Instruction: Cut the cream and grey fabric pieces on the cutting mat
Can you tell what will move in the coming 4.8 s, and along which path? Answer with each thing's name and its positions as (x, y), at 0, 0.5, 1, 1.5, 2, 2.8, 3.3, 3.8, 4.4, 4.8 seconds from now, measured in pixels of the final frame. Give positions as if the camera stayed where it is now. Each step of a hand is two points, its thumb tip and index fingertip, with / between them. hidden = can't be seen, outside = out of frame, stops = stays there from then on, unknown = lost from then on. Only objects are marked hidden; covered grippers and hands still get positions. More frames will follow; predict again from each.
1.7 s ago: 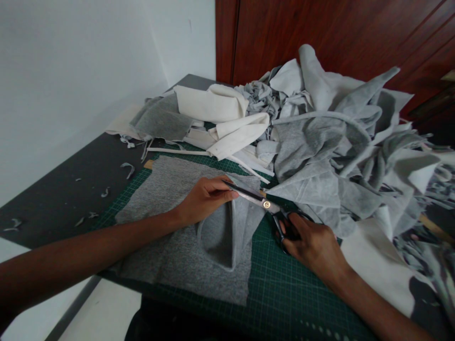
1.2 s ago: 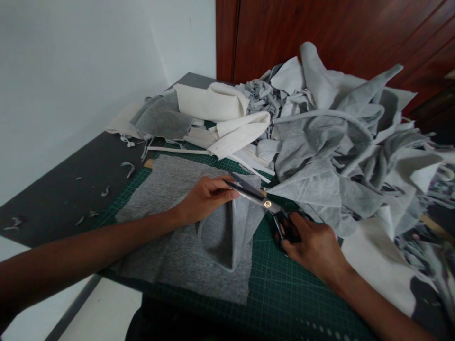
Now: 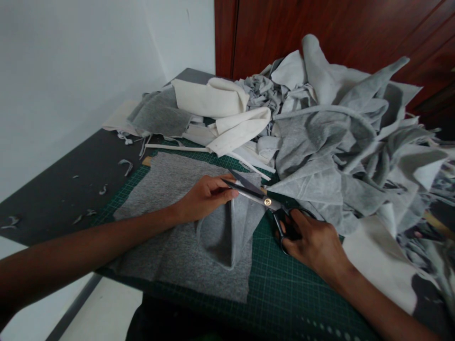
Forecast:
black tailor's scissors: (267, 202) (267, 202) (267, 201) (268, 202) (267, 203) (275, 192) (272, 196) (278, 193) (324, 169) (277, 199)
left hand: (239, 193)/(232, 205) (239, 194)/(228, 207) (237, 193)/(228, 204) (237, 193)/(229, 207) (237, 194)/(228, 208) (238, 189)/(223, 203) (241, 192)/(223, 203) (241, 193)/(226, 205) (241, 189)/(232, 201) (239, 189)/(233, 187)
right hand: (286, 227)/(289, 228) (287, 227)/(290, 229) (288, 226)/(290, 229) (285, 228)/(288, 228) (286, 227)/(291, 231) (290, 219)/(293, 223) (288, 226)/(291, 224) (290, 222)/(294, 219) (314, 205)/(322, 210) (290, 236)/(289, 230)

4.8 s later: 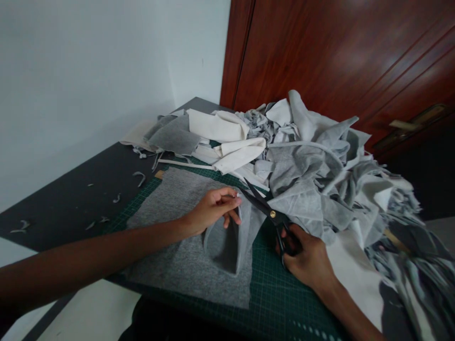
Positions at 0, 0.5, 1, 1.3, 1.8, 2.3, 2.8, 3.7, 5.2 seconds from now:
black tailor's scissors: (273, 214) (265, 220) stops
right hand: (284, 247)/(283, 241) (277, 248)/(279, 246) (280, 245)/(281, 246) (281, 246)/(282, 248) (280, 248)/(281, 250) (278, 254)/(280, 253) stops

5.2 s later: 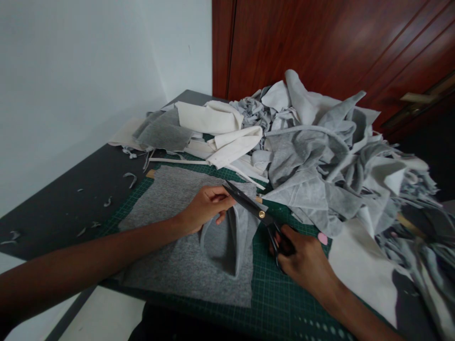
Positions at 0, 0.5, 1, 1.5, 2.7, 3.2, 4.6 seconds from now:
right hand: (281, 246)/(280, 249) (284, 248)/(283, 247) (284, 243)/(284, 244) (285, 242)/(285, 244) (284, 242)/(282, 241) stops

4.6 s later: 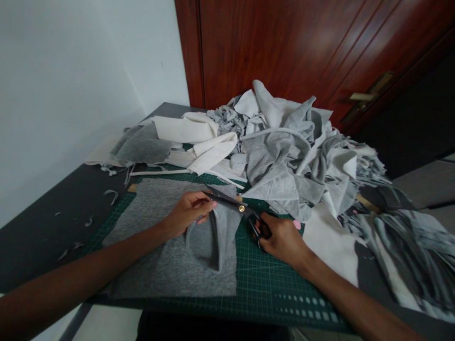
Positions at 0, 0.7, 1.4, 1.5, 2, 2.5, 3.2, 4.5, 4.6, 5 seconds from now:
black tailor's scissors: (242, 208) (242, 209) (242, 208) (242, 208) (243, 207) (243, 206) (242, 208) (248, 205) (249, 204) (253, 202)
small grey hemmed fabric piece: (212, 231) (212, 233) (212, 231) (212, 231) (213, 231) (213, 232) (213, 231) (212, 229) (212, 228) (211, 222)
left hand: (219, 206)/(215, 207) (218, 205)/(212, 210) (214, 199)/(206, 210) (213, 198)/(206, 210) (214, 202)/(210, 210) (213, 202)/(211, 209) (219, 205)/(216, 207) (214, 200)/(214, 195) (214, 200)/(213, 197) (210, 191)/(211, 189)
right hand: (263, 234)/(262, 232) (263, 234)/(262, 232) (263, 233)/(261, 231) (263, 233)/(261, 231) (263, 233)/(262, 230) (263, 233)/(262, 230) (263, 233)/(261, 231) (263, 229)/(265, 227) (264, 228)/(265, 226) (265, 225)/(268, 225)

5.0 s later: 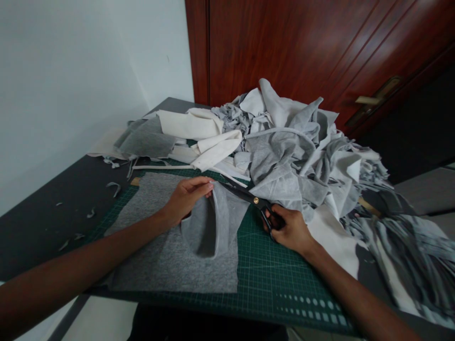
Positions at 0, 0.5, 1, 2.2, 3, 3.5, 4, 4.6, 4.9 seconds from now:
black tailor's scissors: (256, 200) (250, 207) stops
small grey hemmed fabric piece: (213, 218) (213, 224) (213, 228) stops
left hand: (214, 187)/(215, 185) (213, 195)/(216, 196) (213, 201)/(217, 200) (215, 202)/(216, 204) (215, 203)/(219, 202) stops
right hand: (267, 224)/(270, 224) (265, 224)/(267, 225) (264, 225)/(266, 227) (264, 225)/(267, 229) (264, 233)/(267, 230) (263, 229)/(263, 226) stops

